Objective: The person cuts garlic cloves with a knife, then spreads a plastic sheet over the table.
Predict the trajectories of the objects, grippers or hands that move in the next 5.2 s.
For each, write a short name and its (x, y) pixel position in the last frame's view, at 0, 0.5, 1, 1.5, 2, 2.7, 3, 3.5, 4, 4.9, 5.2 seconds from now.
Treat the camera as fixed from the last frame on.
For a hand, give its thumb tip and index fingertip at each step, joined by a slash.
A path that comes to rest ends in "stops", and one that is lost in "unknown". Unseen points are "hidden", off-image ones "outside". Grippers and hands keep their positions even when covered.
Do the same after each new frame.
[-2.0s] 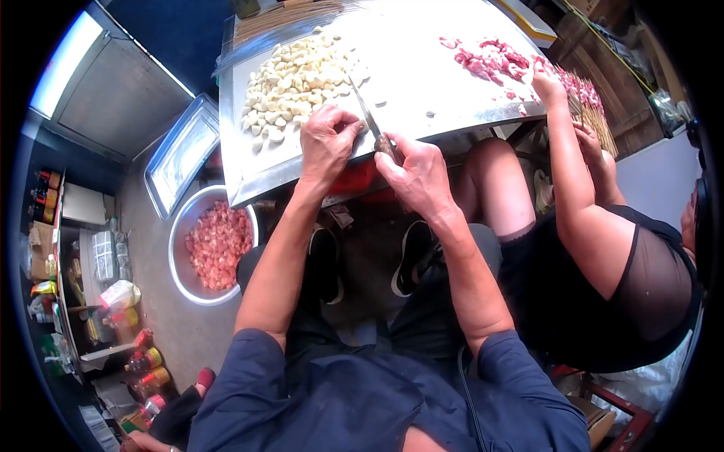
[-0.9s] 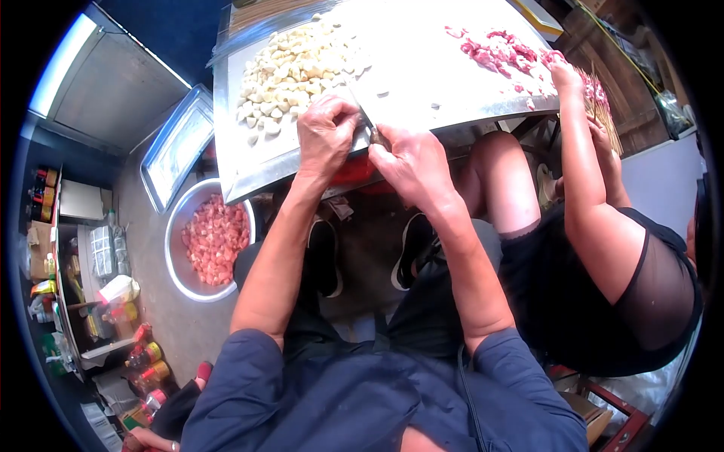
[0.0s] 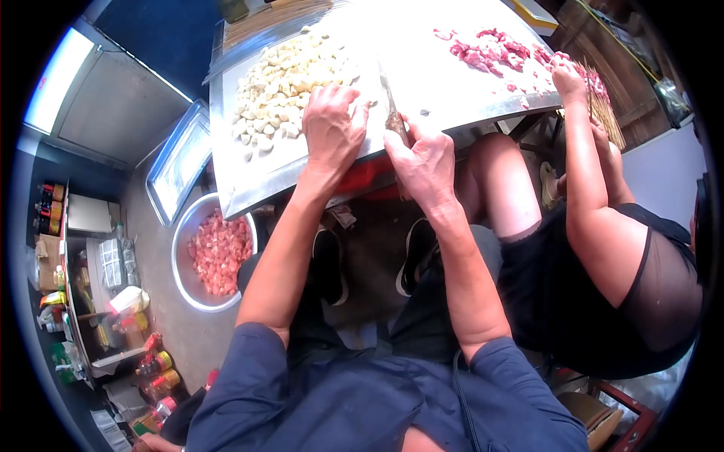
wooden-handled knife: (393, 111) (390, 121) (389, 120) (394, 108) (388, 104) (348, 127) (335, 149) (336, 150) (334, 152) (376, 106) (391, 97)
left hand: (365, 102)/(356, 97) (364, 103)/(367, 100) (369, 101)/(368, 99) (369, 103)/(368, 100) (318, 109)/(315, 100) (322, 148)/(321, 140) (320, 148)/(319, 144) (322, 145)/(320, 146) (322, 146)/(319, 148) (371, 134)/(361, 97) (412, 119)/(433, 99)
right hand: (390, 134)/(393, 123) (387, 138)/(394, 123) (392, 139)/(397, 137) (394, 119)/(394, 118) (387, 125)/(390, 117) (354, 159)/(357, 142) (343, 174)/(349, 162) (345, 175)/(350, 167) (335, 169)/(345, 167) (374, 140)/(381, 115) (388, 133)/(399, 102)

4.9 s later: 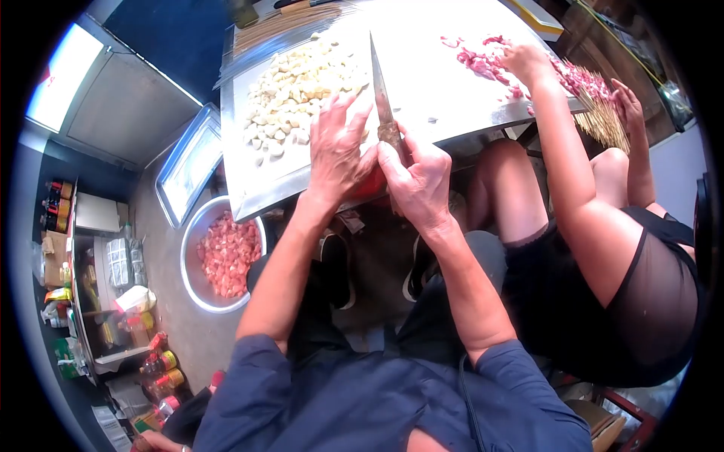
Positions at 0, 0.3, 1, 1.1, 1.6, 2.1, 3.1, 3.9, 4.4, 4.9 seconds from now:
wooden-handled knife: (385, 114) (399, 105) (404, 111) (404, 111) (389, 114) (381, 120) (364, 130) (361, 139) (363, 134) (384, 125)
pile of peeled garlic cloves: (300, 92) (300, 92) (284, 89) (281, 86) (277, 87) (290, 75) (293, 51) (309, 49) (311, 49) (293, 50)
left hand: (380, 141)/(370, 104) (419, 126)/(440, 107) (358, 62)/(354, 61) (350, 55)/(350, 56) (336, 45)/(332, 45) (320, 126)/(277, 83) (325, 52)/(294, 34) (284, 51)/(261, 49) (288, 44)/(261, 42) (362, 50)/(360, 42)
right hand: (382, 147)/(389, 123) (396, 140)/(407, 110) (402, 143)/(409, 120) (402, 144)/(409, 120) (392, 145)/(398, 120) (387, 151)/(393, 124) (374, 162)/(377, 134) (371, 169)/(374, 141) (370, 163)/(374, 137) (390, 155)/(396, 129)

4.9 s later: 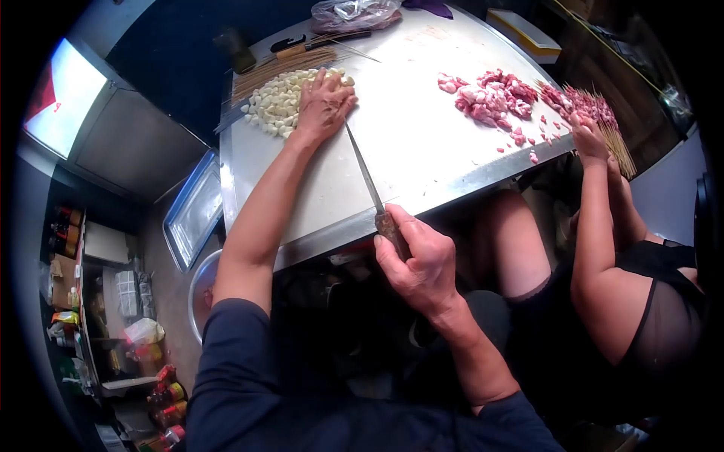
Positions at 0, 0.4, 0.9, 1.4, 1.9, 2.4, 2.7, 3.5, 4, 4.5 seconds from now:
wooden-handled knife: (377, 202) (391, 190) (379, 206) (390, 154) (392, 83) (405, 89) stops
left hand: (358, 102)/(356, 91) (336, 86)/(334, 70) (297, 220)/(306, 201) (304, 225)/(310, 199) (330, 247)/(334, 220) (318, 244)/(323, 225) outside/(137, 416) unknown
right hand: (384, 235)/(390, 206) (395, 222)/(401, 196) (388, 233)/(391, 209) (394, 167)/(405, 163) (402, 93)/(405, 93) (360, 177)/(351, 166) (369, 412)/(340, 421) unknown

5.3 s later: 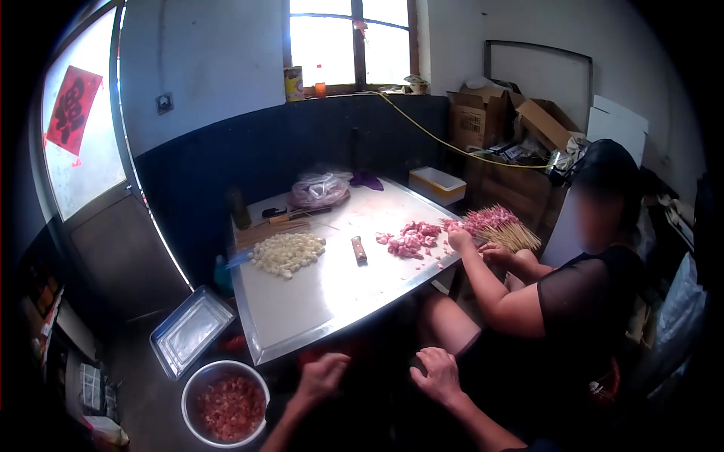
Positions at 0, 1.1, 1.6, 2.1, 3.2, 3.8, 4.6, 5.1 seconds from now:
left hand: (342, 365)/(347, 361) outside (386, 384)/(396, 378) (306, 382)/(318, 377) (309, 378)/(313, 377) (310, 377)/(313, 376) outside/(379, 443) (354, 449)/(351, 437)

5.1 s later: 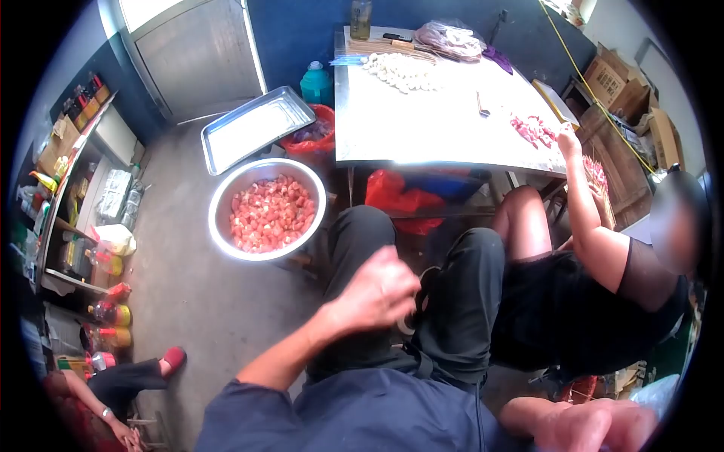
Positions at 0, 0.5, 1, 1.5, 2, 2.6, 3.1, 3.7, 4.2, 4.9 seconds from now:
left hand: (409, 305)/(414, 289) (377, 265)/(394, 249) (377, 264)/(386, 248) (402, 244)/(408, 232) (377, 257)/(381, 258) (294, 246)/(302, 252) (432, 289)/(432, 298) (569, 383)/(561, 382) outside outside

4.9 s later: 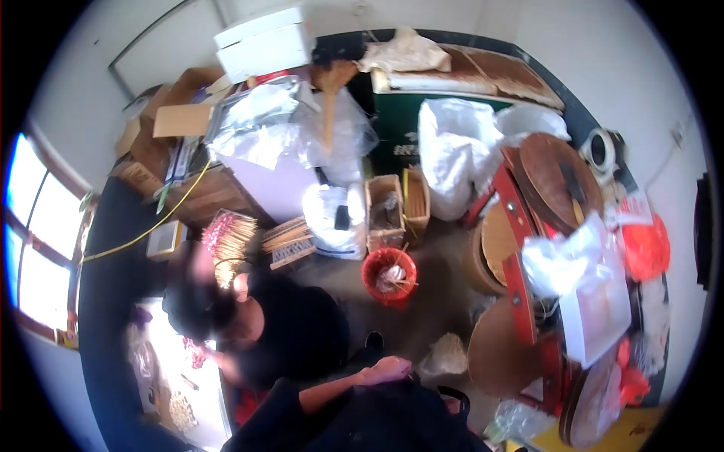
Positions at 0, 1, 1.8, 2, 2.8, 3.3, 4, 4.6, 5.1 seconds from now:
clear plastic sheet: (269, 142) (269, 142) (278, 147) (298, 159) (367, 254) (360, 335) (309, 433) (260, 441) (182, 444)
left hand: (408, 372)/(406, 372) (283, 198)/(280, 199) (300, 176)/(302, 175) (330, 185)/(332, 183) (358, 278)/(361, 275) (357, 380)/(358, 377) outside outside outside
right hand: (445, 402)/(444, 400) (464, 311)/(464, 318) (341, 182)/(340, 190) (320, 167)/(318, 174) (415, 240)/(414, 242) (415, 290)/(416, 292) (321, 389)/(328, 391) (261, 405)/(266, 404) (178, 409)/(182, 409)

